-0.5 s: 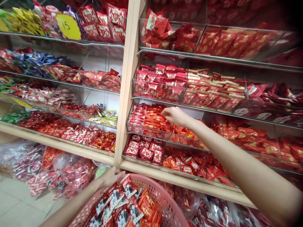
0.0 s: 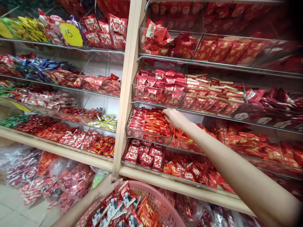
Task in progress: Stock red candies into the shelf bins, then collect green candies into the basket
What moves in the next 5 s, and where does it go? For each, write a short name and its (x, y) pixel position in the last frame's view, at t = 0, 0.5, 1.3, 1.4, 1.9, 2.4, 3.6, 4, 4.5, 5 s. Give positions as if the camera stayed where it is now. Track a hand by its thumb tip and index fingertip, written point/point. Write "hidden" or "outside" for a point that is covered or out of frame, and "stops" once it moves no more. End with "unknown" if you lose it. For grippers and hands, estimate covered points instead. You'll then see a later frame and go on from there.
handful of red candy packets: (155, 116) (155, 116) (152, 118) (151, 119) (151, 119) (152, 120) (152, 119) (151, 121) (153, 119) (151, 123)
right hand: (165, 115)/(161, 114) (157, 114)/(152, 112) (155, 127)/(155, 123) (156, 127)/(155, 123) (156, 129)/(153, 121) (154, 126)/(156, 124) (148, 126)/(154, 123) (149, 128)/(154, 124) (151, 124)/(156, 123) (154, 129)/(156, 127)

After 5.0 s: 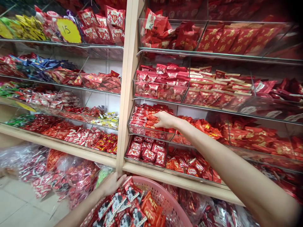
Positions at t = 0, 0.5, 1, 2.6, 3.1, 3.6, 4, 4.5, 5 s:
pink plastic basket of candies: (135, 205) (135, 211) (135, 212) outside outside outside (136, 221) (136, 212) (137, 209)
handful of red candy packets: (153, 119) (153, 120) (154, 119) outside outside hidden hidden hidden hidden
right hand: (156, 125)/(157, 123) (158, 127)/(157, 124) (154, 128)/(158, 124) outside outside outside (165, 126)/(163, 125) (150, 120)/(151, 113) (151, 121)/(151, 113)

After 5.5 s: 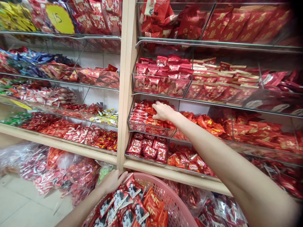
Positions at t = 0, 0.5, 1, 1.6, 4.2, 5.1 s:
pink plastic basket of candies: (139, 204) (139, 205) (139, 205) (139, 204) outside outside
handful of red candy packets: (153, 110) (154, 109) (154, 108) (154, 104) (160, 189) outside
left hand: (127, 171)/(122, 182) (127, 171)/(122, 182) (128, 171)/(121, 182) (128, 171)/(122, 182) (153, 198)/(163, 187) (131, 174)/(131, 165)
right hand: (154, 117)/(154, 110) (155, 117)/(154, 111) (154, 115)/(154, 108) (151, 106)/(153, 102) unknown

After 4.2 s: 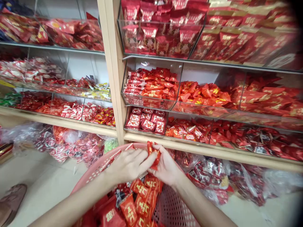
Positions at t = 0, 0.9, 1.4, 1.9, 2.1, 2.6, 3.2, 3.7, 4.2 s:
pink plastic basket of candies: (133, 195) (132, 206) (131, 204) (131, 204) (131, 205) stops
handful of red candy packets: (153, 155) (164, 218) (165, 222) (160, 219) (158, 217) (163, 211) (163, 204) (164, 215) (164, 209)
left hand: (148, 162)/(158, 153) (129, 145)/(129, 137) (127, 142)/(127, 135) (127, 142)/(128, 136) stops

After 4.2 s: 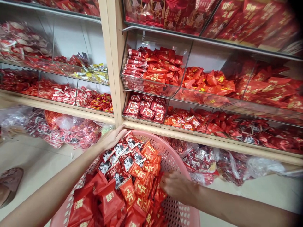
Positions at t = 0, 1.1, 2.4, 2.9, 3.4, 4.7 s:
pink plastic basket of candies: (129, 188) (128, 188) (135, 162) (138, 147) (140, 141) (141, 139)
handful of red candy packets: (160, 189) (159, 189) (160, 177) hidden hidden hidden
left hand: (126, 130)/(126, 125) (126, 131)/(126, 127) (130, 127)/(125, 136) stops
right hand: (165, 187)/(165, 189) (163, 179)/(162, 180) unknown

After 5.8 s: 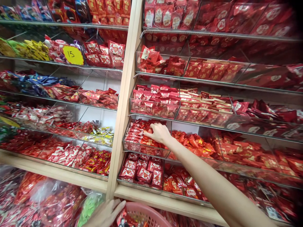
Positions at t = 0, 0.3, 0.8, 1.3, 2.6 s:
right hand: (145, 132)/(152, 130) (151, 132)/(151, 129) (161, 125)/(158, 122) unknown

